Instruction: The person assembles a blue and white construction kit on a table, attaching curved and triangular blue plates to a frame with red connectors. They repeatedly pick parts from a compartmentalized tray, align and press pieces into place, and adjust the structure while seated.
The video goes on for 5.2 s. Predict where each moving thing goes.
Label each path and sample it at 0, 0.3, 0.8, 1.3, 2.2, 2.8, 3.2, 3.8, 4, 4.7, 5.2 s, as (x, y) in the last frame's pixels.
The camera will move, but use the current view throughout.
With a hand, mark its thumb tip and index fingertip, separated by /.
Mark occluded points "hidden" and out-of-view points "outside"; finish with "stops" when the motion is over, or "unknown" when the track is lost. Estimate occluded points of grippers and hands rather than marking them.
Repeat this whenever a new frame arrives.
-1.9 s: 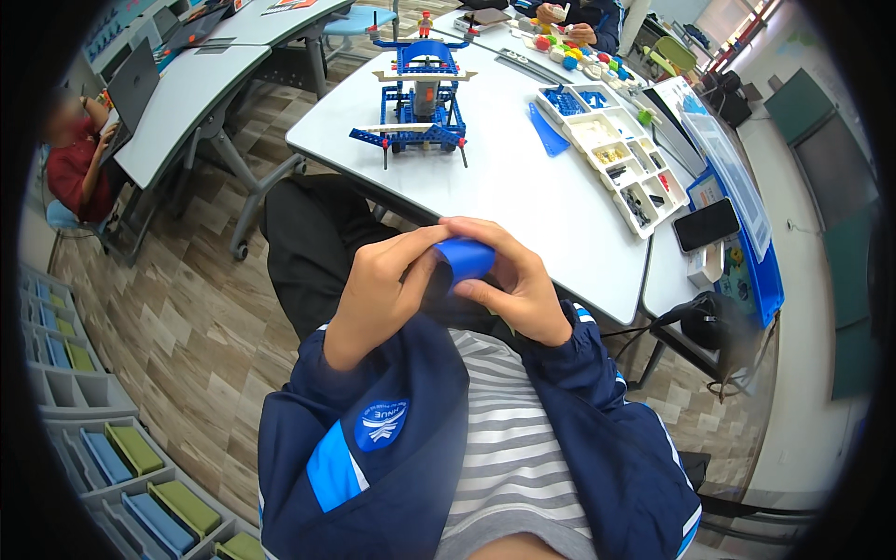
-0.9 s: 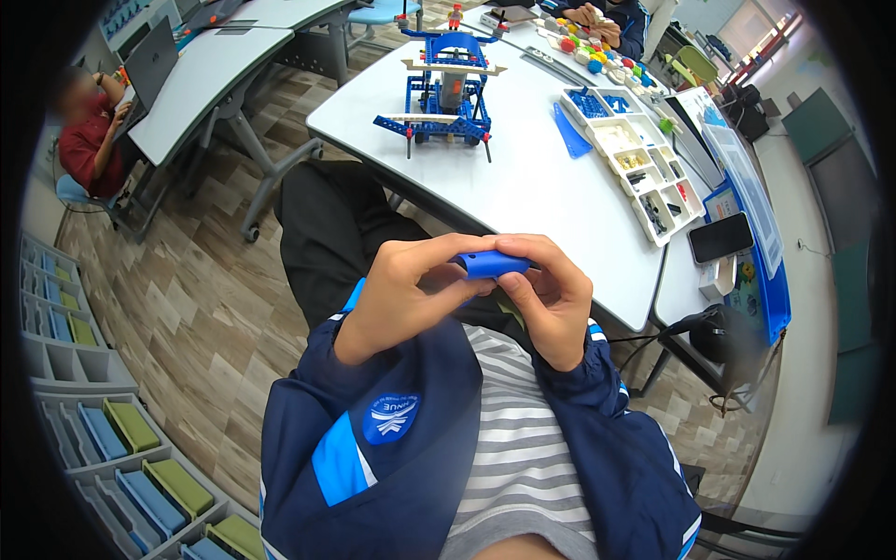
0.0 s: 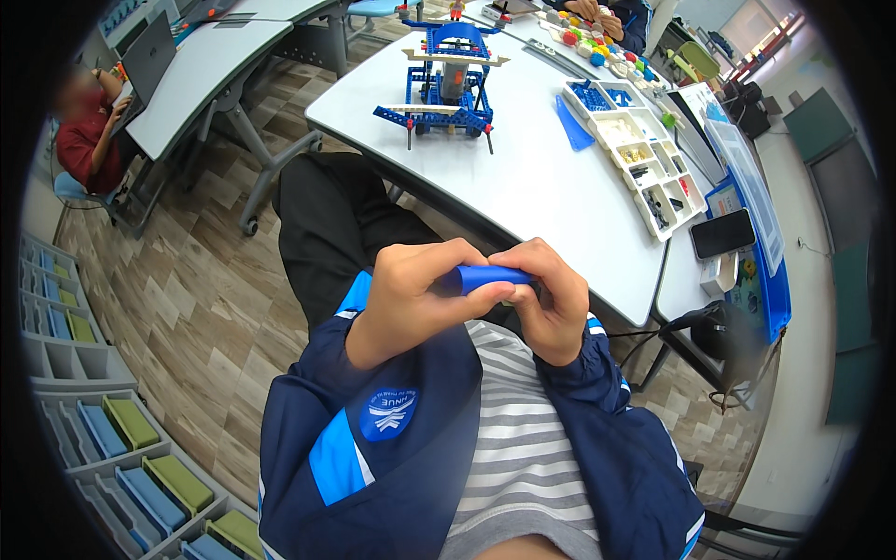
blue triangular plate: (490, 277) (496, 277) (510, 264) (502, 270) (488, 288) (478, 251) (474, 242) (475, 265) (478, 267) (518, 301) (529, 278)
left hand: (500, 291)/(481, 272) (512, 265)/(477, 264) (514, 272)/(495, 240) (505, 250)/(488, 242) (498, 262)/(502, 238) (475, 246)/(481, 239) (473, 257)/(476, 234) (478, 287)/(485, 248) (474, 280)/(483, 250) (520, 282)/(493, 294) (522, 273)/(512, 279)
right hand: (498, 290)/(496, 256) (489, 284)/(489, 254) (532, 246)/(510, 262) (499, 256)/(491, 252) (514, 246)/(485, 254) (484, 264)/(485, 231) (483, 256)/(487, 226) (484, 274)/(488, 247) (486, 274)/(489, 253) (525, 262)/(513, 284) (514, 275)/(519, 260)

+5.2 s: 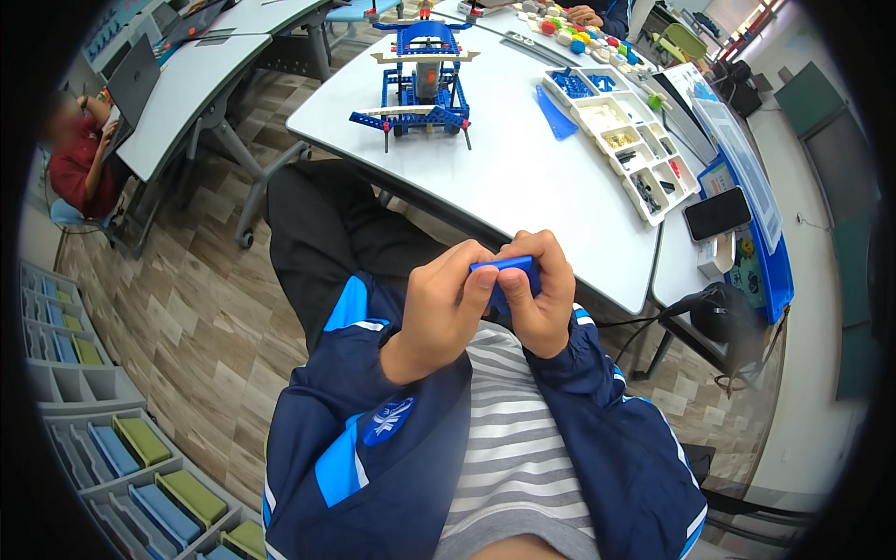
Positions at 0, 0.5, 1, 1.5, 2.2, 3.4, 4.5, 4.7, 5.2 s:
blue triangular plate: (510, 272) (502, 280) (512, 233) (467, 217) (281, 187) (283, 141) (294, 139) (295, 139) (283, 149)
left hand: (500, 268)/(494, 274) (518, 279)/(502, 263) (496, 241)/(494, 238) (460, 203)/(470, 190) (269, 190)/(292, 190) (293, 159)/(292, 168) (306, 156)/(306, 161) (306, 157)/(306, 161) (292, 172)/(291, 174)
right hand: (494, 270)/(499, 255) (511, 263)/(503, 273) (538, 213)/(514, 226) (480, 242)/(486, 233) (629, 183)/(634, 179) (684, 190)/(678, 182) (667, 184)/(668, 183) (673, 186)/(672, 183) (679, 185)/(682, 183)

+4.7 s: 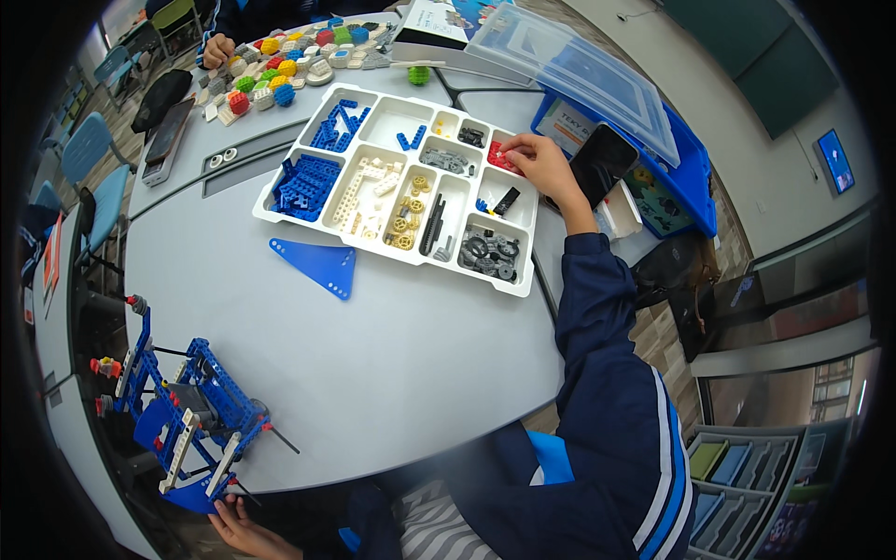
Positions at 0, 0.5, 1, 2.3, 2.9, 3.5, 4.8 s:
blue triangular plate: (195, 496) (195, 495) (200, 503) (198, 493) (209, 503) (416, 447) (359, 358)
small red connector pin: hidden hidden (496, 148) (369, 319) stops
left hand: (216, 501)/(217, 494) (220, 505)/(218, 497) (229, 523)/(216, 507) (226, 507)/(220, 499) (229, 510)/(224, 501) (399, 476)/(386, 446) (371, 381)/(350, 369)
right hand: (507, 155)/(503, 150) (514, 149)/(515, 143) (494, 148)/(490, 137) (513, 157)/(514, 149) (408, 292)/(398, 279) (530, 148)/(531, 144) (523, 148)/(521, 145)

